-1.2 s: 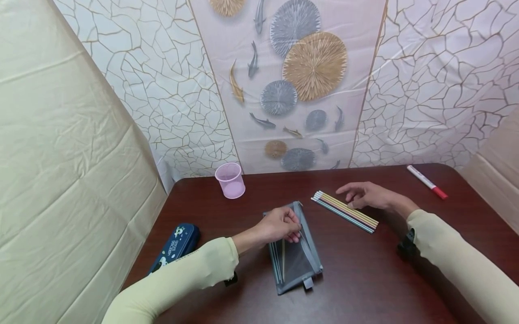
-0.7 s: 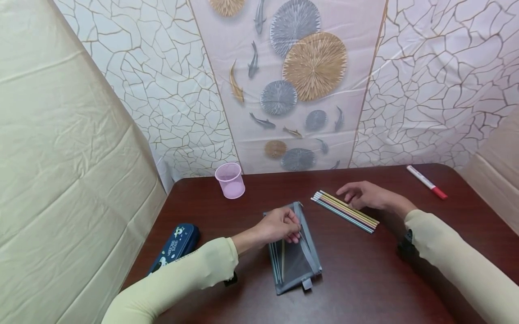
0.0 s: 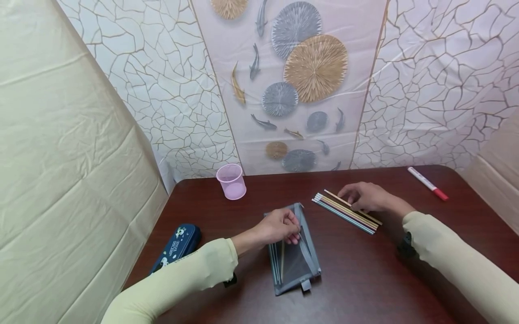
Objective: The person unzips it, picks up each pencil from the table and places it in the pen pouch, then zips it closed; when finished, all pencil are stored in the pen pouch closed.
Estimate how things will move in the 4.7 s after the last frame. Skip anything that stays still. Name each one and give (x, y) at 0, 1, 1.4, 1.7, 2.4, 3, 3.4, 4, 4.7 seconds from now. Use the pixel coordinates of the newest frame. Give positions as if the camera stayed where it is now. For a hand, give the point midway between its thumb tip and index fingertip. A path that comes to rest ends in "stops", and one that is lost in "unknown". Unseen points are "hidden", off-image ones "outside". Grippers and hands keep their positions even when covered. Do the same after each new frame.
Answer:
yellow pencil: (353, 207) (318, 237) (308, 249) hidden hidden hidden hidden hidden hidden
right hand: (349, 202) (316, 226) (304, 227) (302, 231) (323, 212) (340, 198) (345, 199) (345, 202) (346, 203)

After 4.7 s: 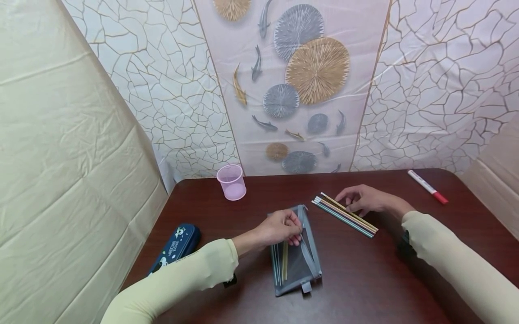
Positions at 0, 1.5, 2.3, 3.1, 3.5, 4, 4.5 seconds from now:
yellow pencil: (349, 212) (354, 210) (342, 234) (313, 251) hidden hidden hidden
right hand: (346, 205) (350, 207) (338, 227) (307, 232) (308, 233) (327, 214) (343, 206)

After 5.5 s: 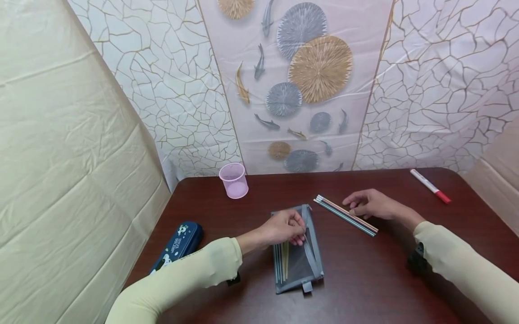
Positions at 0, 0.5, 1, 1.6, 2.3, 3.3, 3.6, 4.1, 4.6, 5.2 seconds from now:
yellow pencil: (349, 212) (349, 213) (352, 211) (352, 211) (353, 208) (332, 245) (326, 248) (315, 254) hidden hidden
right hand: (350, 208) (350, 207) (350, 207) (349, 208) (351, 205) (330, 237) (325, 237) (310, 235) (309, 240) (326, 217)

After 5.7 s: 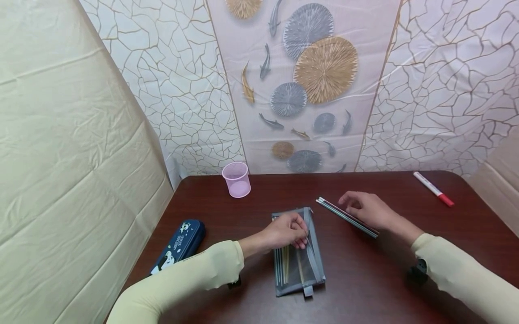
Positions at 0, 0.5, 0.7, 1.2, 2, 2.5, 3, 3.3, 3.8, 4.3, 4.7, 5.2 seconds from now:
pink pencil: (349, 216) (349, 216) (349, 216) (349, 216) (354, 216) (351, 214) (341, 211) (335, 210) (322, 243) (317, 250) hidden hidden
right hand: (347, 206) (351, 207) (350, 208) (349, 209) (351, 210) (349, 211) (350, 212) (346, 213) (332, 240) (314, 236) (312, 234) (336, 218)

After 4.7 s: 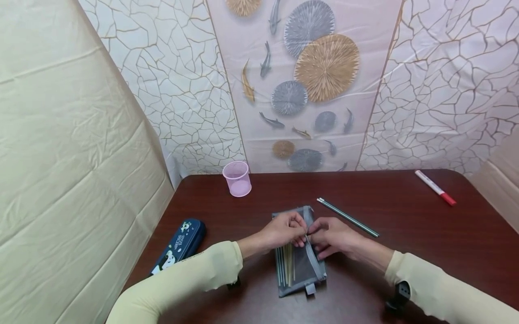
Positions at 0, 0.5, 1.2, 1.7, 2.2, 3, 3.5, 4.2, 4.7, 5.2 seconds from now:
dark green pencil: (349, 216) (349, 216) (349, 216) (349, 216) (353, 214) (350, 210) (349, 209) (317, 243) hidden hidden
right hand: (313, 234) (337, 217) (350, 206) (349, 208) (351, 209) (348, 207) (346, 203) (316, 229) (309, 233) (321, 223)

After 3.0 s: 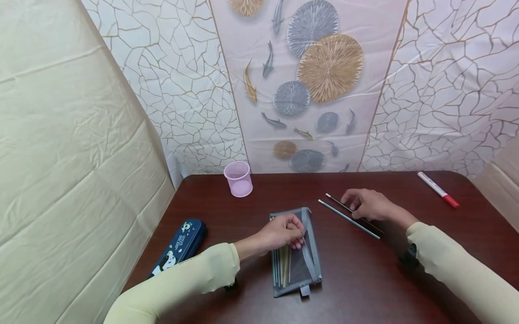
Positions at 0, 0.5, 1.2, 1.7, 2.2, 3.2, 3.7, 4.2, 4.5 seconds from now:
dark green pencil: (354, 213) (354, 212) (322, 248) hidden hidden hidden hidden hidden hidden
light teal pencil: (349, 219) (349, 219) (349, 219) (349, 219) (349, 219) (349, 219) (363, 220) stops
right hand: (350, 209) (348, 204) (318, 230) (311, 234) (323, 224) (345, 213) stops

